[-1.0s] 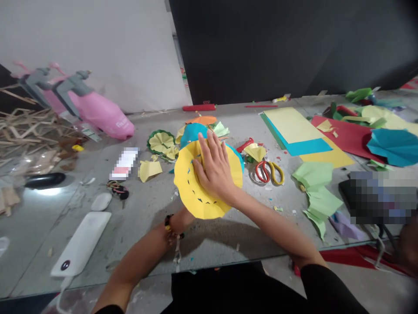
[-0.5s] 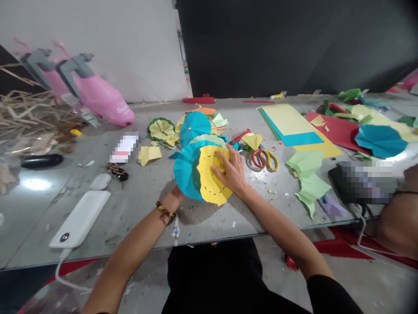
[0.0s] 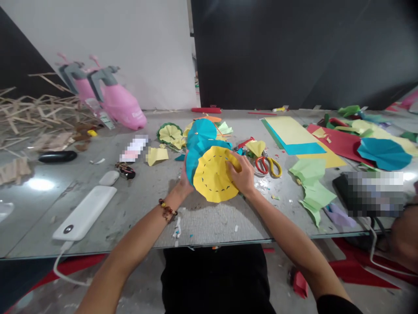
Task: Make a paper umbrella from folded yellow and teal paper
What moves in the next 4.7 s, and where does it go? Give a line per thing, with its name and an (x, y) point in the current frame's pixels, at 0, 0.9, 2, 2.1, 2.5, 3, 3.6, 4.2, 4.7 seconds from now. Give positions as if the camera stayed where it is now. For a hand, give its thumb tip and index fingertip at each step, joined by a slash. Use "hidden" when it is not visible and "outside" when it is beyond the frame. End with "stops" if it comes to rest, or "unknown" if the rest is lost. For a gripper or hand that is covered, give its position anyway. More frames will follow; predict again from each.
yellow pleated paper circle with slits: (217, 174) (221, 171) (220, 171) (220, 170) (216, 170) (213, 170) (216, 167) stops
teal pleated paper circle: (193, 159) (208, 147) (212, 143) (213, 143) (226, 142) (233, 148) (228, 142) (240, 163) (231, 146)
left hand: (196, 151)/(204, 151) (209, 165)/(202, 157) unknown
right hand: (229, 162)/(229, 152) (232, 164)/(240, 147) (233, 162)/(242, 168) (232, 162)/(243, 169) (228, 164)/(232, 168) unknown

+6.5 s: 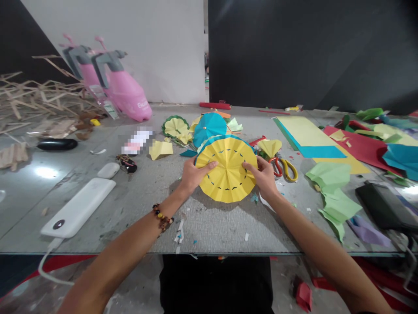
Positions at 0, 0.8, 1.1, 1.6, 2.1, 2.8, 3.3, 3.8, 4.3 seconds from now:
teal pleated paper circle: (229, 137) (228, 139) (228, 138) (227, 145) stops
right hand: (244, 162)/(245, 158) (243, 162)/(244, 163) (243, 162)/(244, 163) (243, 163)/(244, 158) (245, 161)/(246, 167) (244, 161)/(244, 166) (244, 161)/(244, 166) (246, 159)/(248, 169) (247, 158)/(252, 171)

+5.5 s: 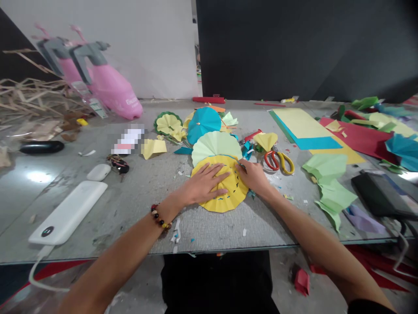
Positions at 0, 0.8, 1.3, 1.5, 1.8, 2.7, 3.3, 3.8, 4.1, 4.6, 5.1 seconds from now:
yellow pleated paper circle with slits: (221, 183) (221, 186) (219, 186) (219, 187) (219, 188) (219, 186) (219, 186) (219, 186) (219, 186) (223, 175) (224, 173)
right hand: (238, 166)/(236, 169) (237, 169)/(229, 164) (235, 168)/(230, 164) (235, 169)/(229, 167) (236, 168)/(230, 162) (238, 167)/(231, 161) (233, 169)/(233, 169) (233, 170)/(230, 160) (235, 171)/(231, 160) (238, 162)/(240, 151) (241, 159)/(243, 150)

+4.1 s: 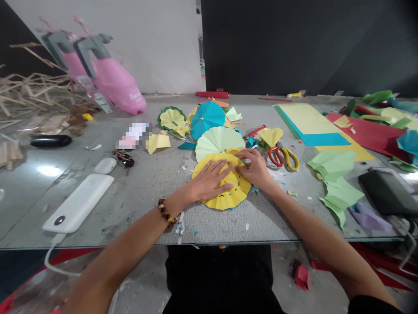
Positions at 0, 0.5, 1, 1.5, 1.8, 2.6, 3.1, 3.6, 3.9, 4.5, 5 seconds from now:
yellow pleated paper circle with slits: (222, 181) (226, 170) (227, 168) (228, 168) (227, 168) (225, 168) (226, 175) (228, 178) stops
left hand: (233, 187)/(235, 165) (212, 153)/(207, 144) (211, 150)/(211, 153) (212, 150)/(211, 151) (211, 150)/(210, 151) (207, 148)/(205, 150) (215, 166)/(223, 163) (232, 187)/(232, 167) (232, 189)/(232, 168) (232, 189)/(231, 166) (232, 184)/(229, 162)
right hand: (239, 167)/(234, 155) (242, 157)/(244, 146) (244, 154)/(246, 145) (245, 154)/(247, 145) (246, 149)/(246, 145) (245, 151)/(242, 152) (244, 159)/(237, 155) (243, 159)/(236, 156) (235, 164)/(233, 155) (225, 178)/(224, 157) (225, 179)/(225, 159)

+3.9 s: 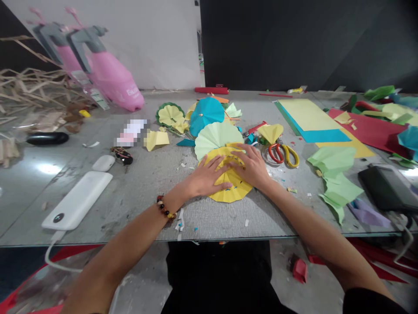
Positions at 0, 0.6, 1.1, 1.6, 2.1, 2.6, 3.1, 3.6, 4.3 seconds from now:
left hand: (231, 185)/(231, 165) (232, 186)/(231, 162) (232, 181)/(229, 159) (231, 178)/(229, 158) (230, 178)/(227, 157) (229, 174)/(226, 153) (227, 174)/(224, 159) stops
right hand: (234, 160)/(232, 152) (224, 175)/(223, 154) (224, 176)/(224, 156) (225, 175)/(226, 159) (225, 174)/(227, 159) (227, 173)/(226, 157) (228, 169)/(228, 155) (237, 160)/(242, 150) (237, 160)/(242, 150)

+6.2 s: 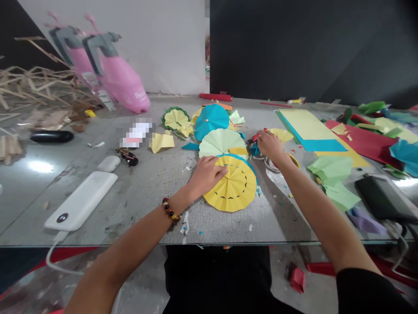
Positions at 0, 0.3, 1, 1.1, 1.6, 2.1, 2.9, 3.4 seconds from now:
yellow pleated paper circle with slits: (229, 182) (229, 178) (230, 178) (229, 178) (231, 180) (231, 181) (228, 188) (223, 188)
teal pleated paper circle: (244, 158) (234, 198) stops
small folded pale yellow paper scrap: (282, 134) (289, 138) stops
small white glue bottle: hidden hidden (271, 133) (269, 130) (243, 153) (242, 158) (247, 155) (252, 153)
left hand: (226, 171)/(226, 168) (226, 173)/(227, 168) (226, 174)/(227, 167) (226, 174)/(227, 167) (226, 175)/(227, 168) (230, 176)/(229, 169) stops
right hand: (260, 138)/(257, 138) (265, 144)/(262, 139) (268, 134)/(267, 131) (267, 129)/(266, 130) (239, 152)/(239, 151) (238, 161)/(241, 160) (243, 157)/(248, 162) (249, 152)/(250, 159)

